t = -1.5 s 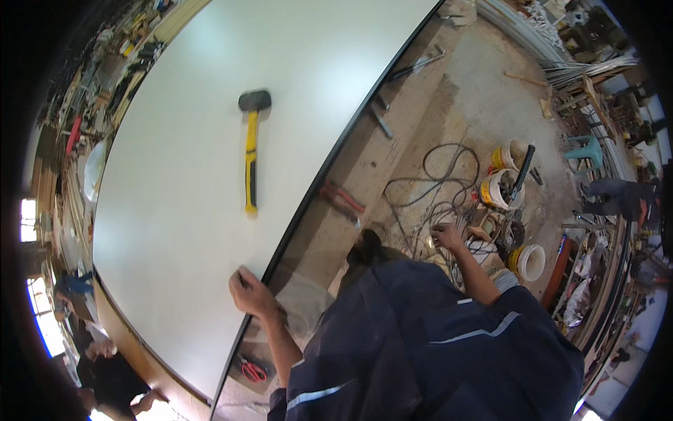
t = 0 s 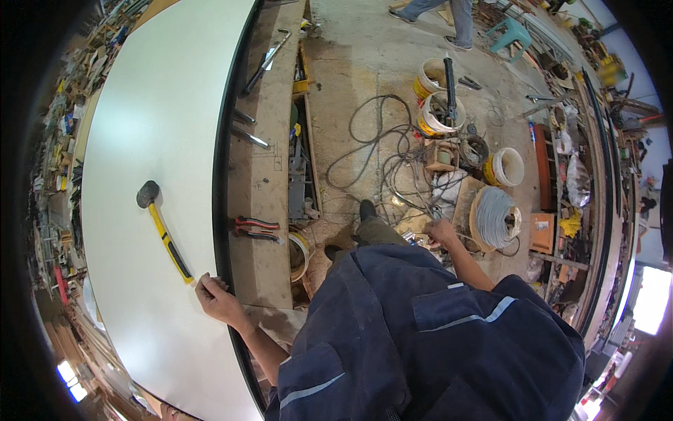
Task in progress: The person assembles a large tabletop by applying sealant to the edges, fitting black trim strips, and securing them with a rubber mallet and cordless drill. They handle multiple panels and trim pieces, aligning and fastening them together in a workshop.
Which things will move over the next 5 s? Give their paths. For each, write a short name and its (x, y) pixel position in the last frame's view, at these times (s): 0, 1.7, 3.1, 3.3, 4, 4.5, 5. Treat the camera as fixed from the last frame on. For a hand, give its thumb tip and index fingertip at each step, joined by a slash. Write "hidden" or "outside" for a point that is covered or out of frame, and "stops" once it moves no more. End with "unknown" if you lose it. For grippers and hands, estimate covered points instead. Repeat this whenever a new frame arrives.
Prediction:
right hand: (425, 231)/(428, 235) (437, 140)/(438, 145) (449, 65)/(450, 68) (469, 70)/(475, 71) (482, 35)/(481, 37) (498, 41)/(495, 41) (497, 34)/(494, 34)

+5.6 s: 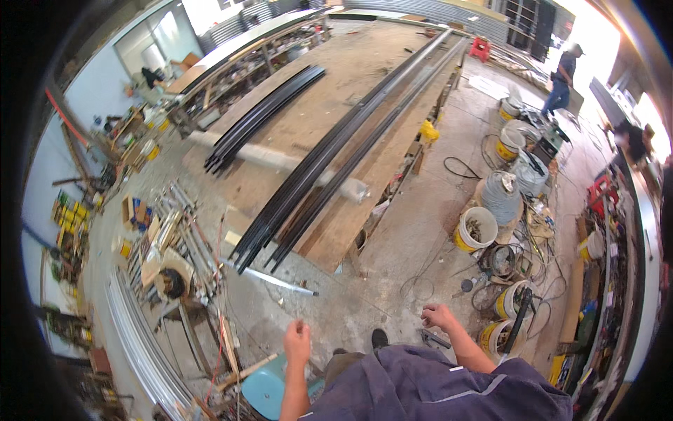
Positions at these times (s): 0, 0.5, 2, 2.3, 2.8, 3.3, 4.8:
long black trim strip: (352, 163) (370, 137) (469, 243) (491, 257) (489, 307) (514, 357) (594, 354)
left hand: (306, 327)/(301, 322) (301, 253)/(290, 224) (433, 342)/(430, 345) (468, 320)/(464, 322) (491, 266)/(483, 272) (498, 355)/(495, 358) (571, 392)/(566, 394)
right hand: (425, 315)/(423, 316) (437, 379)/(435, 378) (394, 393)/(397, 388) outside outside outside outside

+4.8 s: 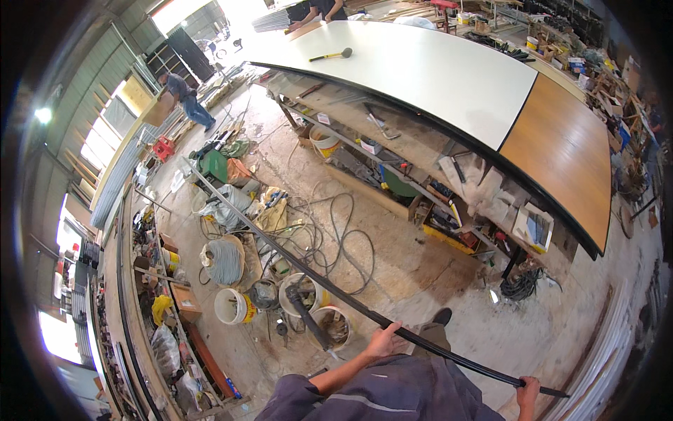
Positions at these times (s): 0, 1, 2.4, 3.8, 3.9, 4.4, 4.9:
long black trim strip: (334, 290) (442, 157) (381, 105) stops
left hand: (398, 322)/(401, 325) (500, 170)/(498, 177) (392, 310)/(384, 313) (349, 264)/(347, 270) (347, 277)/(346, 283) (326, 238)/(326, 244) (306, 208)/(306, 215)
right hand: (516, 388)/(519, 382) (592, 289)/(596, 279) (498, 245)/(496, 241) (413, 206)/(416, 209) (402, 197)/(405, 202) (341, 150)/(345, 156) (337, 145)/(340, 148)

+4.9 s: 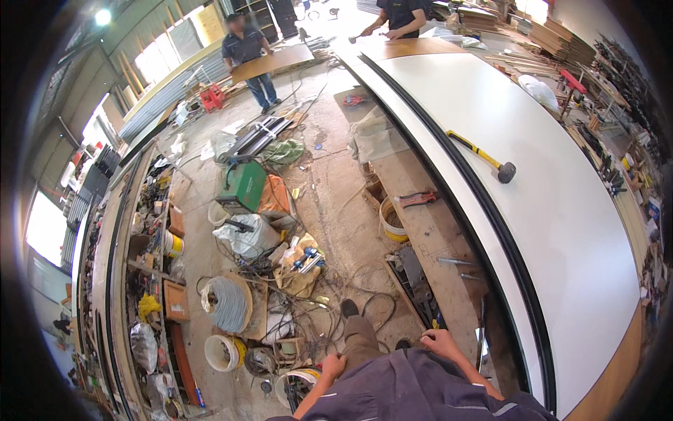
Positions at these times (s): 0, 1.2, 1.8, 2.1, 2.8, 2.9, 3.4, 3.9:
left hand: (345, 356)/(341, 356) (301, 282)/(300, 288) (313, 214)/(311, 220) (323, 197)/(319, 202) (274, 68)/(260, 66) (278, 69)/(263, 67) (274, 73)/(262, 66) (307, 184)/(304, 185)
right hand: (422, 339)/(423, 336) (358, 215)/(360, 217) (370, 149)/(369, 144) (378, 147)/(378, 139) (381, 158)/(381, 151) stops

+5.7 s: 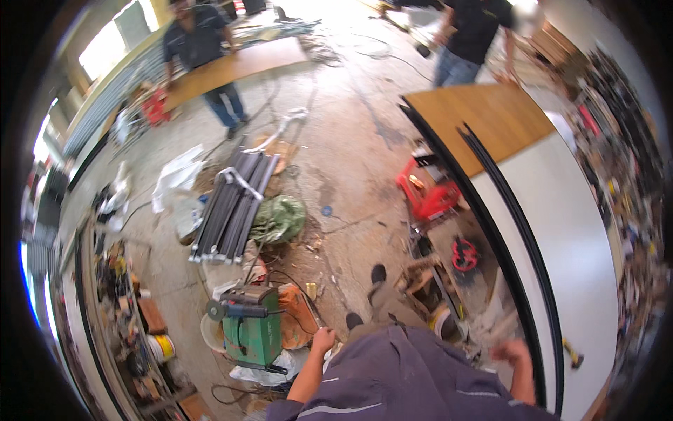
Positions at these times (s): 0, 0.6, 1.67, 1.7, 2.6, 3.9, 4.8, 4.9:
left hand: (336, 331)/(334, 331) (322, 313)/(320, 316) (314, 237)/(312, 241) (314, 235)/(312, 239) (295, 248)/(293, 251) (302, 248)/(301, 253) (295, 251)/(294, 253) (297, 248)/(296, 250)
right hand: (498, 346)/(495, 348) (420, 231)/(418, 229) (437, 224)/(440, 225) (437, 224)/(441, 224) (464, 179)/(462, 181) (497, 199)/(501, 200) (486, 199)/(488, 207) (486, 198)/(487, 204)

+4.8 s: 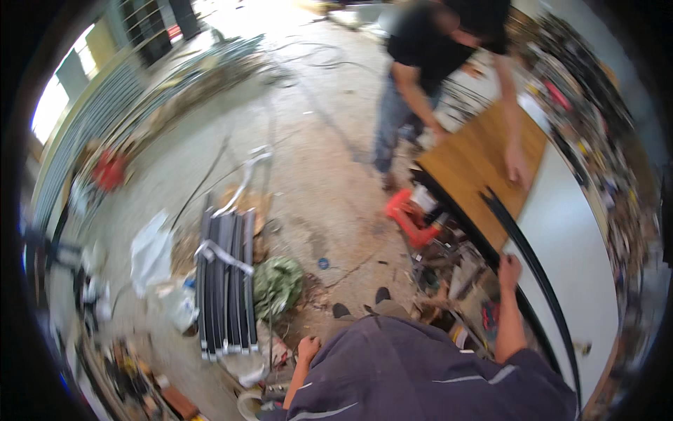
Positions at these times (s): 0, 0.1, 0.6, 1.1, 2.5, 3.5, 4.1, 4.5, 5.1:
long black trim strip: (547, 289) (547, 289) (547, 289) (547, 289) (536, 284) (564, 287) (567, 275) stops
left hand: (317, 339)/(314, 339) (319, 337)/(317, 336) (322, 326)/(320, 326) (348, 340)/(343, 338) (473, 255)/(474, 252) (493, 253)/(492, 250) (494, 247)/(492, 245) (460, 215)/(459, 213) (406, 172)/(406, 163)
right hand: (502, 254)/(503, 259) (504, 258)/(504, 260) (485, 278)/(482, 275) (451, 348)/(448, 347) (538, 280)/(543, 272) (568, 285)/(568, 281) (526, 277)/(526, 268) (515, 265)/(514, 251) (526, 292)/(527, 288)

